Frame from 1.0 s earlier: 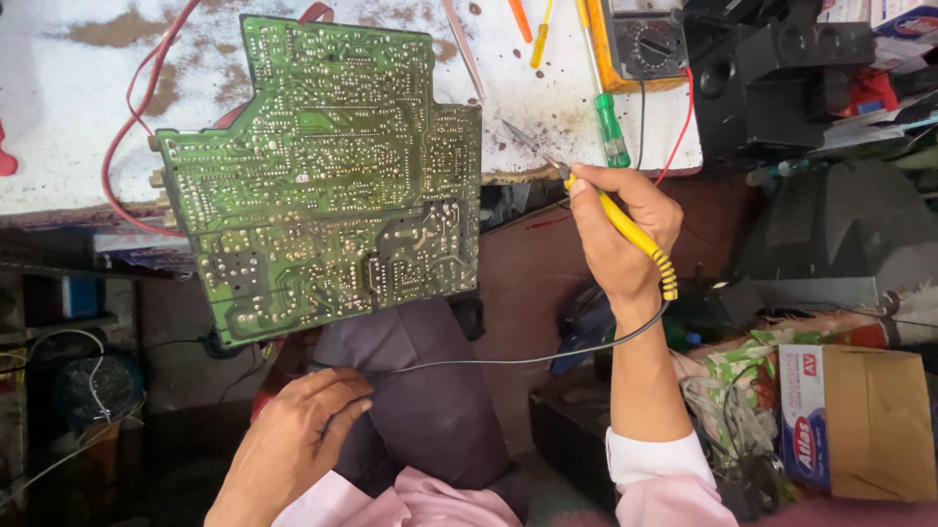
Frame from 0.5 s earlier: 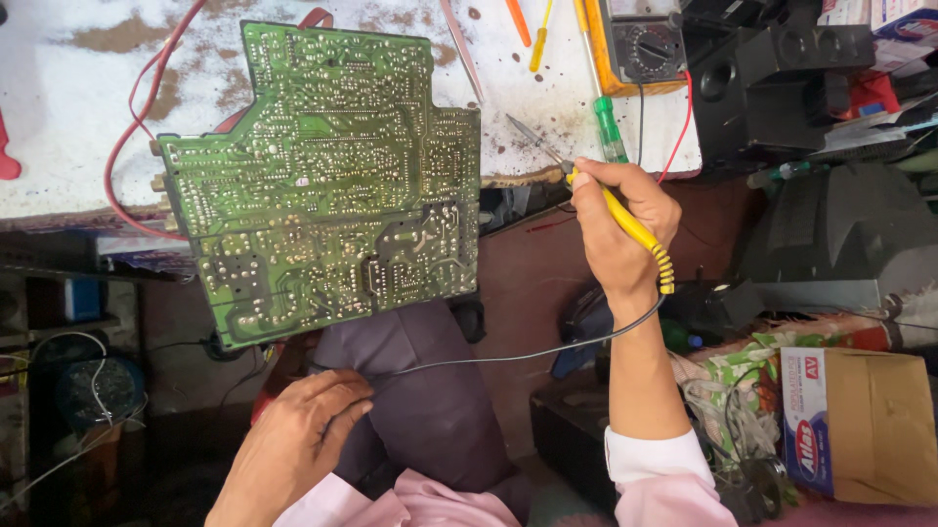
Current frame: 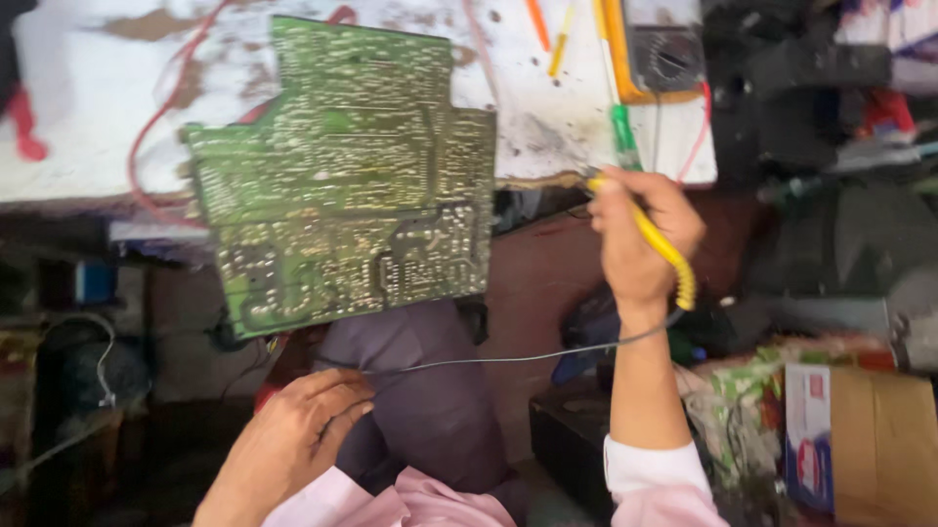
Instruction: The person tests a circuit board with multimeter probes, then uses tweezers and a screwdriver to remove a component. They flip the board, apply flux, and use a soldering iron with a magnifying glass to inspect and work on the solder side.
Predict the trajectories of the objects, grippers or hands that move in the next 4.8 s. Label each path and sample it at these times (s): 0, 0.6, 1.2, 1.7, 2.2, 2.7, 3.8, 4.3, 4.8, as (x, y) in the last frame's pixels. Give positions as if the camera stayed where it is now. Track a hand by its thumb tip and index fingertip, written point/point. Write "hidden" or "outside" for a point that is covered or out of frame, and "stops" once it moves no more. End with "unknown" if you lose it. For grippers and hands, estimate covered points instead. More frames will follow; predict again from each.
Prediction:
yellow-handled soldering iron: (616, 196) (594, 260) (625, 278) (622, 276) (570, 272) (561, 262) stops
black magnifying glass: hidden outside outside (471, 218) (471, 226) (476, 232) stops
left hand: (362, 414)/(367, 397) outside outside (462, 285)/(437, 257) (462, 296)/(445, 261) (467, 302)/(448, 265) stops
right hand: (618, 187)/(617, 181) (612, 244)/(601, 267) (644, 261)/(628, 284) (646, 267)/(620, 265) (584, 269)/(580, 259) (576, 258)/(571, 251) stops

